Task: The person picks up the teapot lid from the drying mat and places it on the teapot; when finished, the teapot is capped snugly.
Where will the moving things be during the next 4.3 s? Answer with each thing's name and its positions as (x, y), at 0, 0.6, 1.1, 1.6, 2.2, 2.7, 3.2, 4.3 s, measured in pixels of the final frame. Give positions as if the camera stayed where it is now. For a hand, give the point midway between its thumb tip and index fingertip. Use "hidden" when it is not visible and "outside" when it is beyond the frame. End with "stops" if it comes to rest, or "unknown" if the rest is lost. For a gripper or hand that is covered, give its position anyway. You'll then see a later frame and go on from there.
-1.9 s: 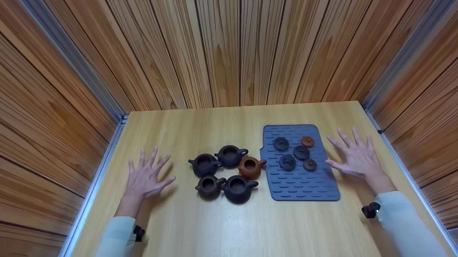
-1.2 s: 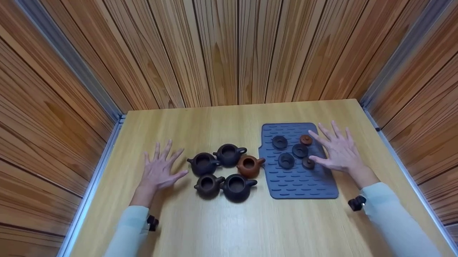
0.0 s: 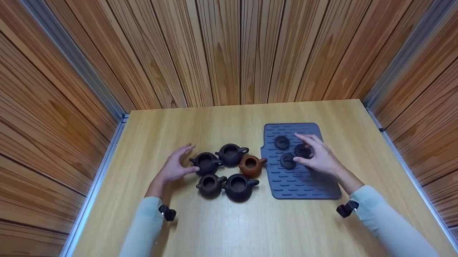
right hand: (298, 147) (294, 156) (292, 161) (290, 163) (290, 161) (291, 162) (291, 162) (288, 155)

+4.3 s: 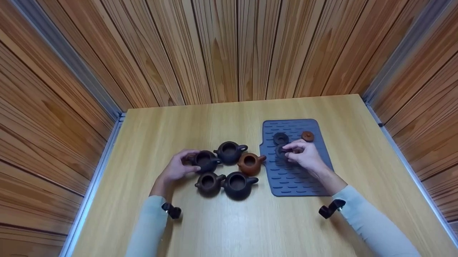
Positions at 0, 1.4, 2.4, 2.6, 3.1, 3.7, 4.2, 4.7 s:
dark round teapot lid: (283, 151) (259, 144) (235, 144) (230, 144) (215, 145) (204, 147) (204, 153) (203, 156)
right hand: (287, 152) (264, 145) (239, 146) (234, 146) (219, 147) (208, 148) (207, 154) (207, 157)

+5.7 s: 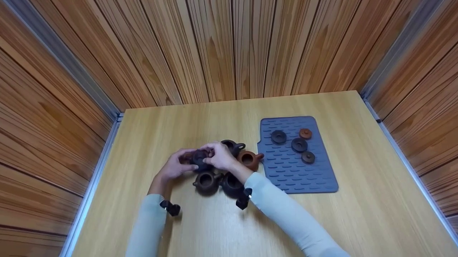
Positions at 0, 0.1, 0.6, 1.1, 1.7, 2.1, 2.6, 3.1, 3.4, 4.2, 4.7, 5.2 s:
right hand: (205, 156) (205, 156) (205, 157) (206, 157) (206, 156) (207, 155) (213, 155) (226, 149) (236, 144) (263, 132) (275, 131) (279, 133)

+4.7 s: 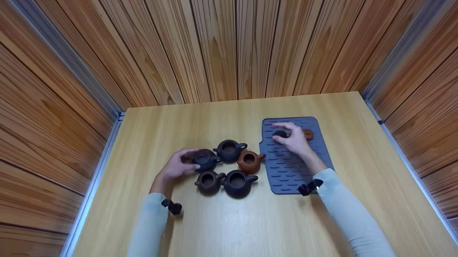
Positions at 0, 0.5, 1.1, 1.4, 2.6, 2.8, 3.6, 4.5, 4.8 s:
dark round teapot lid: (280, 135) (280, 136) (277, 138) (274, 140) (271, 142) stops
left hand: (202, 158) (202, 158) (203, 158) (202, 158) (203, 157) (204, 151) (223, 146) (231, 149) (231, 149)
right hand: (276, 131) (281, 133) (280, 138) (277, 141) stops

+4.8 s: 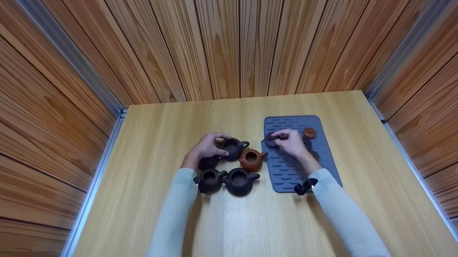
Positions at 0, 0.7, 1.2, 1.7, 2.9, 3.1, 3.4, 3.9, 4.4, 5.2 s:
dark round teapot lid: (272, 139) (266, 136) (256, 135) (244, 136) (231, 143) stops
right hand: (277, 139) (271, 136) (261, 135) (250, 136) (237, 143) stops

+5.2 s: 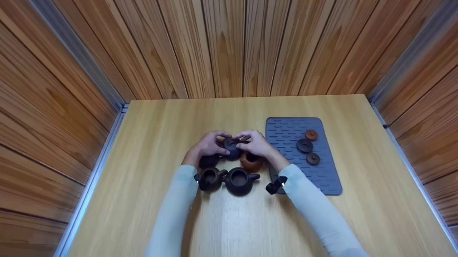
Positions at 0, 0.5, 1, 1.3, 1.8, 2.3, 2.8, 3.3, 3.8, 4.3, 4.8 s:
left hand: (233, 145) (233, 145) (234, 146) (233, 145) (233, 145) (234, 146) (234, 145) (234, 146) (235, 142) (243, 143) (250, 153)
right hand: (238, 143) (249, 137) (271, 129) (285, 126) (305, 124) (316, 128) (314, 133) stops

